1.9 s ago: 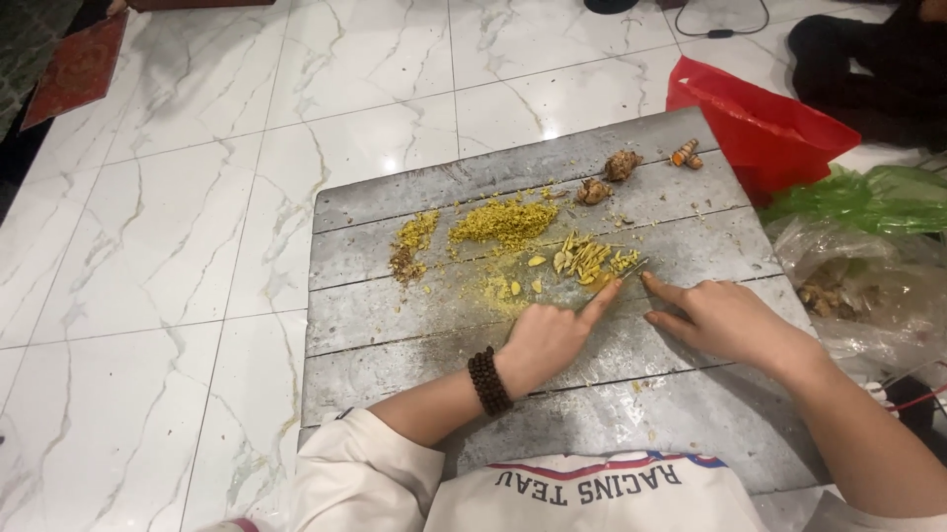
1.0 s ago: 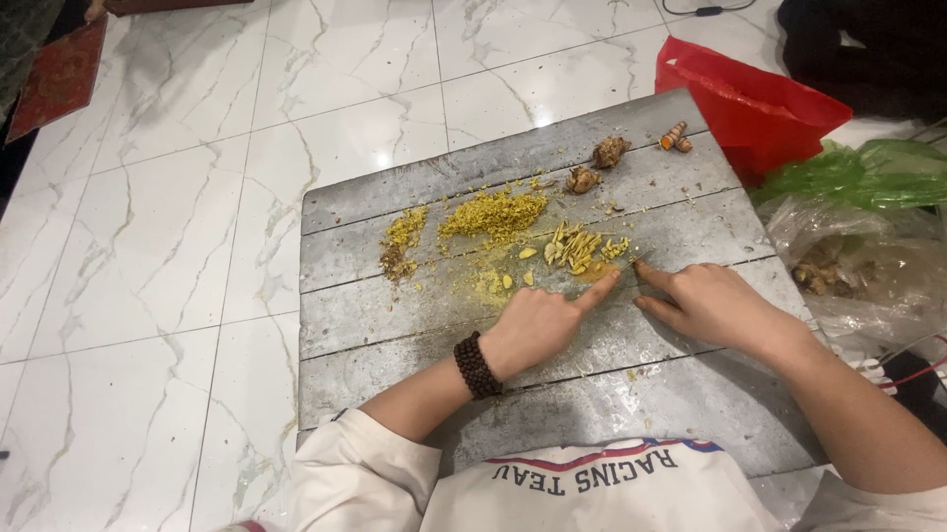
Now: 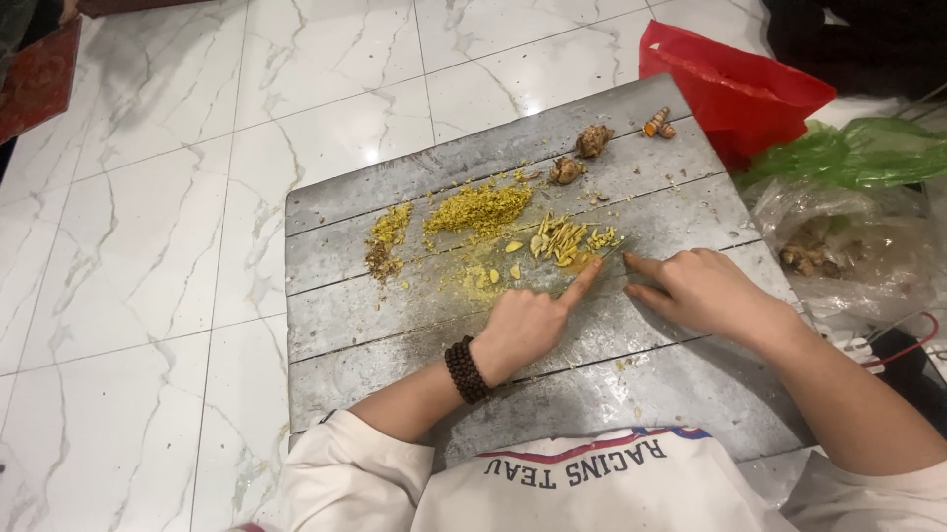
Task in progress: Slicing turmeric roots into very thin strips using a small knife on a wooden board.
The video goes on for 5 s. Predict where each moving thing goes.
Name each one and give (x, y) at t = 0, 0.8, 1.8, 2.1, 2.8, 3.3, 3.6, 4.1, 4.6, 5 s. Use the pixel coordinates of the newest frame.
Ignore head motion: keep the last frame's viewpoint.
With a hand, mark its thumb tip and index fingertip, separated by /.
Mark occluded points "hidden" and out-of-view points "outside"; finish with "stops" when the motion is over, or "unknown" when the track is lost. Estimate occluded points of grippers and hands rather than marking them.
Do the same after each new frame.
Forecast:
small knife: (604, 253) (604, 255) (603, 252) (581, 233) (593, 243) (599, 247) (595, 244) (600, 251) (606, 255) (609, 258)
small yellow turmeric slice: hidden hidden hidden (598, 255) (603, 259) (619, 248) (614, 262) (616, 259) stops
left hand: (557, 301)/(595, 267) (557, 303)/(591, 264) (553, 300)/(587, 256) (544, 292)/(570, 241) (553, 296)/(584, 248) (557, 301)/(590, 261) (556, 297)/(586, 252) (559, 296)/(590, 259) (555, 297)/(593, 265) (559, 304)/(598, 266)
right hand: (637, 289)/(633, 266) (636, 262)/(628, 237) (634, 248)/(632, 237) (606, 266)/(600, 255) (617, 262)/(610, 258) (633, 259)/(624, 252) (627, 272)/(623, 263) stops

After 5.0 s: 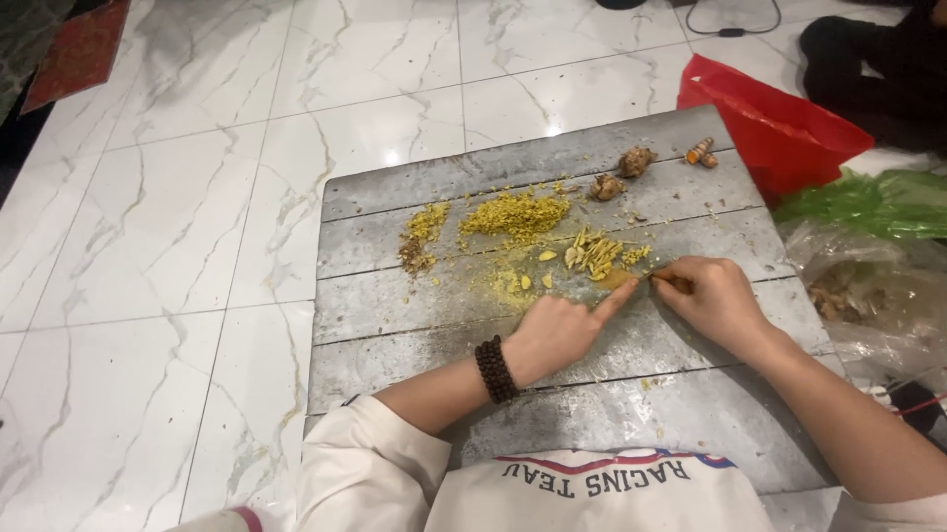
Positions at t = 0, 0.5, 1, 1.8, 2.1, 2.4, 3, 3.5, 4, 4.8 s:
small knife: (641, 276) (639, 274) (640, 277) (643, 277) (639, 274) (638, 269) (637, 274) (645, 286) (615, 250) (616, 247)
left hand: (587, 317)/(628, 284) (584, 311)/(625, 280) (584, 315)/(629, 286) (587, 312)/(622, 283) (584, 319)/(629, 281) (585, 312)/(627, 277) (587, 313)/(624, 283) (593, 318)/(628, 285) (577, 302)/(606, 260) (578, 303)/(606, 252)
right hand: (659, 288)/(659, 281) (656, 286)/(657, 283) (656, 287)/(659, 284) (654, 287)/(657, 282) (655, 282)/(657, 277) (658, 276)/(655, 271) (662, 266)/(657, 258) (668, 256)/(663, 245) (650, 270)/(646, 260) (614, 291)/(610, 284)

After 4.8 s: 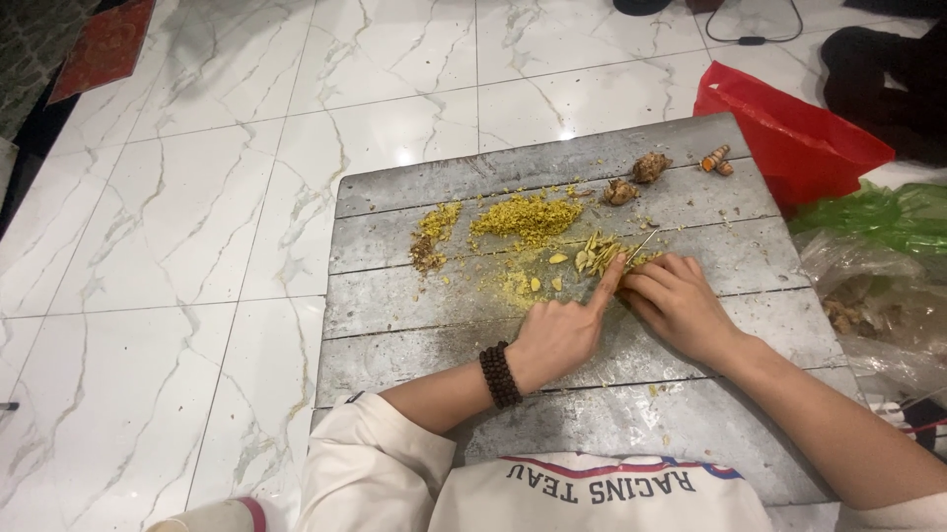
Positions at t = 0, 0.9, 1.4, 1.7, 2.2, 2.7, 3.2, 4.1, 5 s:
small knife: (630, 251) (639, 260) (654, 281) (655, 288) (649, 276) stops
thin yellow turmeric slice: hidden (639, 283) (672, 280) (652, 295) (656, 280) (660, 283) (658, 287) (662, 283) (659, 278)
left hand: (589, 306)/(620, 256) (594, 314)/(628, 261) (607, 321)/(640, 281) (607, 325)/(639, 285) (597, 316)/(635, 284) stops
right hand: (626, 296)/(622, 288) (651, 288)/(639, 280) (683, 294)/(675, 285) (674, 311)/(658, 299) (668, 291)/(664, 280) (680, 291)/(675, 276) (678, 306)/(671, 295) (678, 326)/(679, 306) (665, 334)/(668, 294)

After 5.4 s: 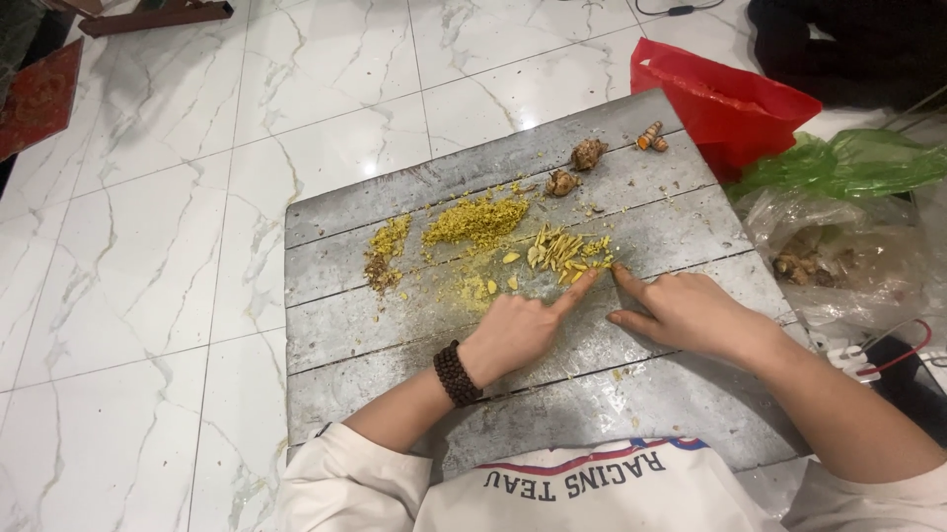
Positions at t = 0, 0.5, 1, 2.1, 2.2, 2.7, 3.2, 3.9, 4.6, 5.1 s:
small knife: (602, 266) (599, 263) (598, 269) (604, 263) (604, 266) (602, 265) (604, 268) (605, 275) (594, 267) (581, 253)
left hand: (545, 309)/(588, 274) (545, 317)/(588, 272) (562, 310)/(588, 267) (552, 310)/(592, 277) (553, 311)/(593, 279) (553, 306)/(590, 271) (549, 312)/(592, 279) (563, 312)/(592, 273) (548, 312)/(582, 277) (542, 309)/(577, 259)
right hand: (618, 317)/(623, 280) (616, 319)/(621, 275) (609, 322)/(620, 267) (608, 324)/(619, 277) (609, 322)/(619, 278) (612, 319)/(620, 277) (628, 293)/(630, 270) (642, 271)/(630, 253) (615, 267)/(597, 262) (588, 292)/(593, 287)

